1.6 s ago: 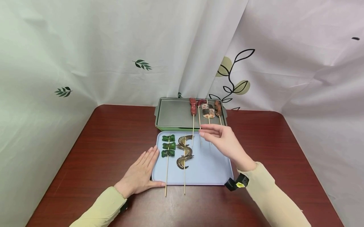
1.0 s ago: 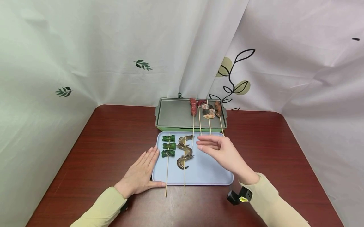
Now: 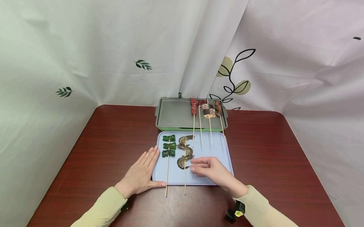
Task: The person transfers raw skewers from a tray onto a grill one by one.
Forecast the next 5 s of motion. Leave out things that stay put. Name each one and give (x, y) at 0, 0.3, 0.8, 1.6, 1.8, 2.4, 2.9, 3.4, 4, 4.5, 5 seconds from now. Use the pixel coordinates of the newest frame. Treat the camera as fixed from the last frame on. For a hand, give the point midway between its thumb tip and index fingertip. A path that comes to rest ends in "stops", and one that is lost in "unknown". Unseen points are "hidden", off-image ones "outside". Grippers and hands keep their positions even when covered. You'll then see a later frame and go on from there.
shrimp skewer: (185, 152) (185, 152) (185, 152) (186, 152) (186, 152) (187, 152) (188, 151) (188, 150) (183, 149) (176, 139) (179, 114)
right hand: (189, 167) (187, 172) (185, 176) (185, 177) (185, 177) (187, 177) (190, 177) (190, 177) (187, 178) (181, 172) (181, 146)

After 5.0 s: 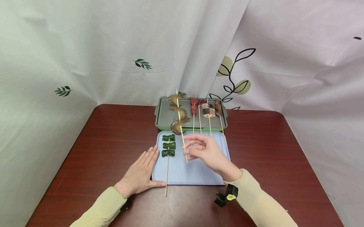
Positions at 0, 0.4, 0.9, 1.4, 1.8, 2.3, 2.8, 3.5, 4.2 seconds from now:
shrimp skewer: (179, 114) (182, 102) (180, 106) (182, 111) stops
right hand: (181, 146) (182, 128) (179, 126) (180, 128) (180, 128) (184, 128) (185, 135) (178, 154) (169, 170)

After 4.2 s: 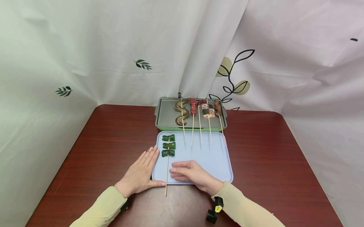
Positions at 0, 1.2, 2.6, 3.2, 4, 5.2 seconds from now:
green pepper skewer: (168, 149) (169, 148) (172, 146) (165, 144) (171, 114) (168, 101)
right hand: (169, 169) (166, 172) (172, 175) (167, 174) (170, 145) (165, 123)

